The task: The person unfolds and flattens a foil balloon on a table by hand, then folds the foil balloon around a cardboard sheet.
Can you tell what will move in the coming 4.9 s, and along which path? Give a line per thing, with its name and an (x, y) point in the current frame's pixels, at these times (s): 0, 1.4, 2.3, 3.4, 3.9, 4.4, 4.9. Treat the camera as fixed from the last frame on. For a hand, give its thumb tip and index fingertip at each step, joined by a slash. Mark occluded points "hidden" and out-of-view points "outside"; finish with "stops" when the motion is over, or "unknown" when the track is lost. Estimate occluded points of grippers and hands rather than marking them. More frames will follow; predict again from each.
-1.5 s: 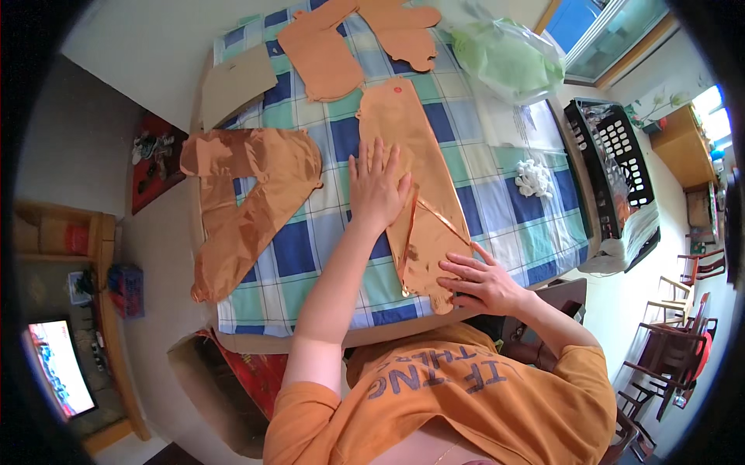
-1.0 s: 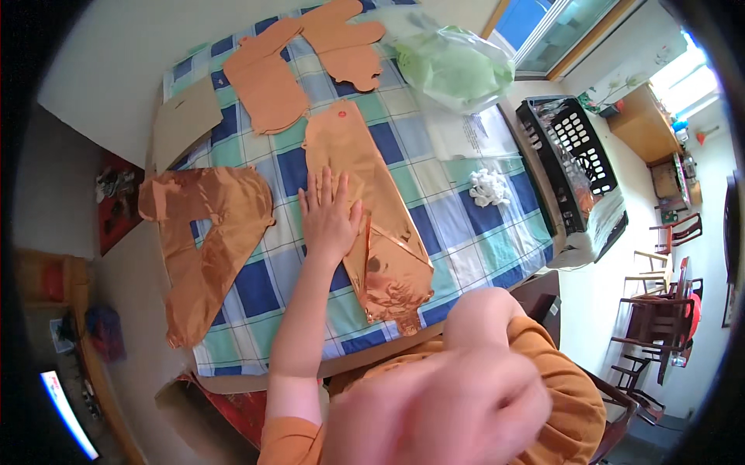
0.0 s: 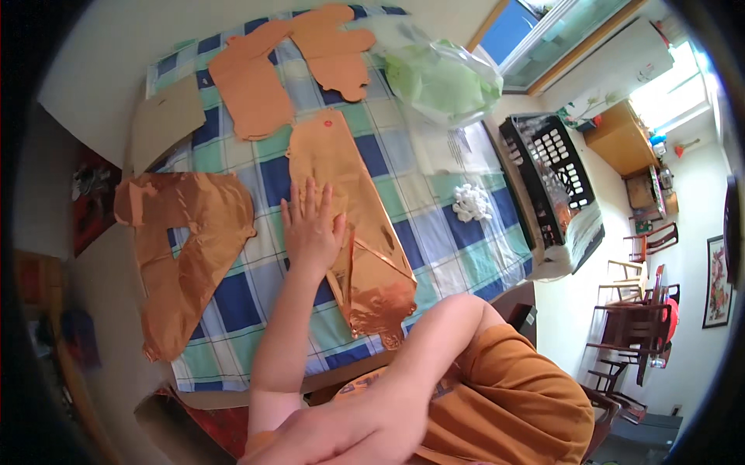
long rose-gold foil balloon: (349, 223) (360, 225) (342, 191) (338, 180) (366, 260) stops
brown cardboard sheet with hang slot: (166, 119) (201, 168) (361, 254) (362, 251) (357, 255) (355, 263) (355, 263)
left hand: (340, 217)/(327, 186) (348, 210)/(335, 188) (359, 263)/(351, 234) (369, 271)/(359, 237) (365, 274)/(363, 237) (332, 261)/(318, 226) (349, 213)/(333, 186)
right hand: outside (306, 135)/(290, 125) (390, 243)/(384, 215) (361, 159)/(366, 157) (382, 198)/(372, 184) (377, 226)/(367, 206) (375, 225)/(364, 205)

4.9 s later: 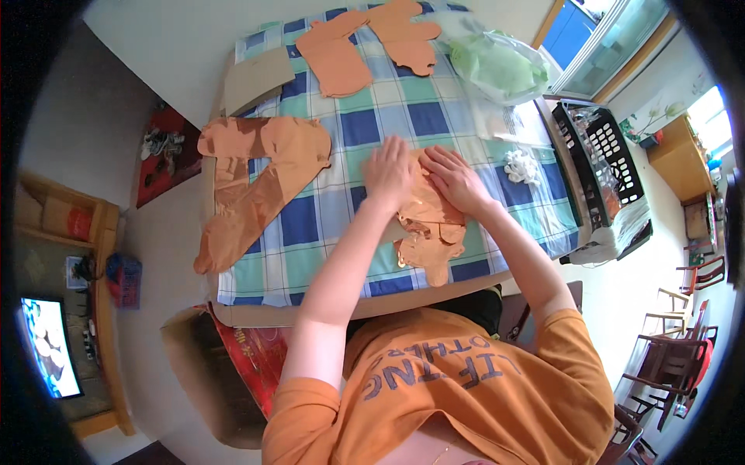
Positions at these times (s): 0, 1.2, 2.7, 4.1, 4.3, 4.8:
long rose-gold foil balloon: (426, 207) (431, 212) (411, 156) (403, 157) stops
brown cardboard sheet with hang slot: (414, 198) (424, 195) (442, 216) stops
left hand: (411, 165)/(399, 141) (429, 196)/(410, 159) (416, 168)/(396, 137) (374, 159)/(360, 157) (373, 164)/(350, 145) (375, 147)/(367, 128)
right hand: (433, 176)/(425, 158) (472, 201)/(479, 191) (443, 220)/(435, 196) (431, 222)/(422, 199) stops

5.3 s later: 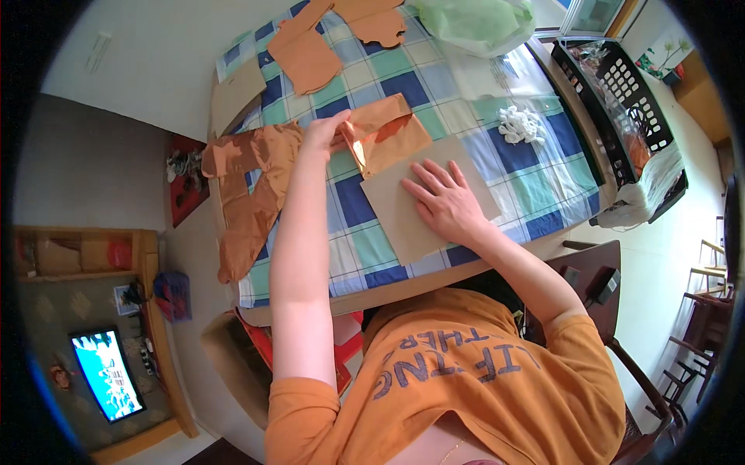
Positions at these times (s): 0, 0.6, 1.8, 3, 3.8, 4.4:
long rose-gold foil balloon: (387, 136) (382, 133) (412, 194) (422, 194) (422, 193) (418, 189)
brown cardboard sheet with hang slot: (428, 198) hidden (415, 206) stops
left hand: (348, 116)/(348, 124) (369, 149)/(369, 148) (373, 197)/(365, 171) (422, 195)/(404, 162) (426, 207)/(403, 168) (425, 203)/(401, 167)

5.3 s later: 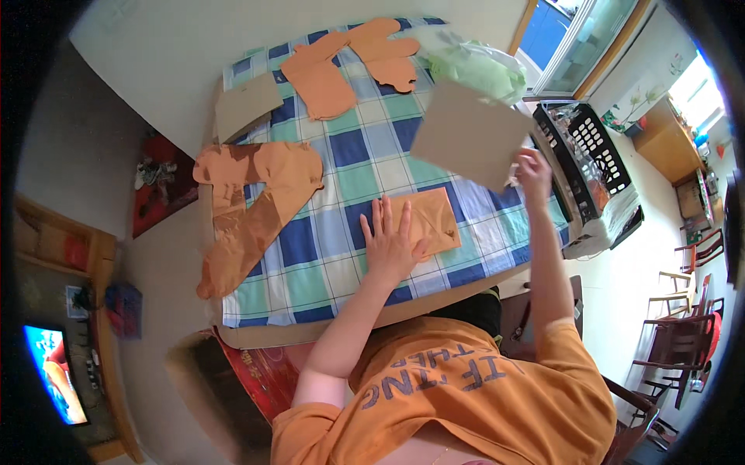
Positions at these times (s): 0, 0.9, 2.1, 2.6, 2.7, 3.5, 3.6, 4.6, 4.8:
long rose-gold foil balloon: (419, 224) (409, 207) (404, 210) (408, 205) (410, 205) (404, 200) (403, 199) stops
brown cardboard sheet with hang slot: (470, 135) (405, 204) stops
left hand: (426, 239)/(405, 202) (429, 233)/(410, 199) (400, 206)/(384, 176) (429, 239)/(414, 192) (429, 240)/(416, 191) unknown
right hand: (519, 155)/(517, 151) (433, 185)/(430, 169) (419, 198)/(416, 172) (456, 218)/(447, 203) (463, 238)/(451, 223) (449, 243)/(425, 235) (448, 247)/(422, 237) (443, 243)/(416, 233) (437, 237)/(413, 220)

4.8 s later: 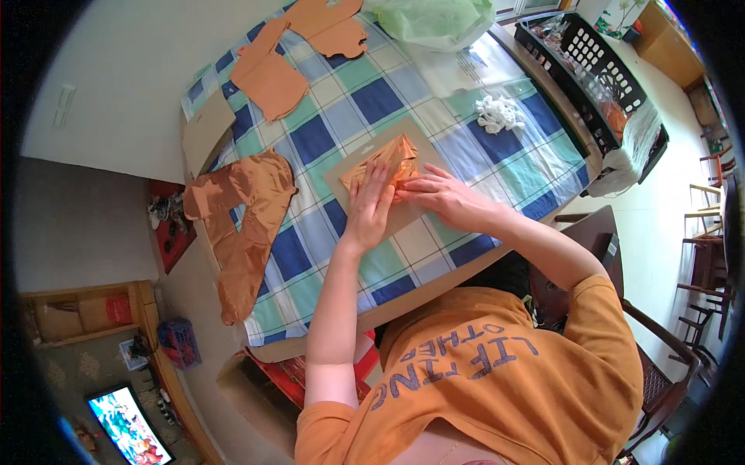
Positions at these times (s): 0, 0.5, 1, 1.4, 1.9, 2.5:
right hand: (431, 209)/(398, 199) (411, 201)/(391, 182) (398, 210)/(391, 190) (412, 217)/(400, 193) (440, 192)/(429, 169) (472, 142)/(474, 139)

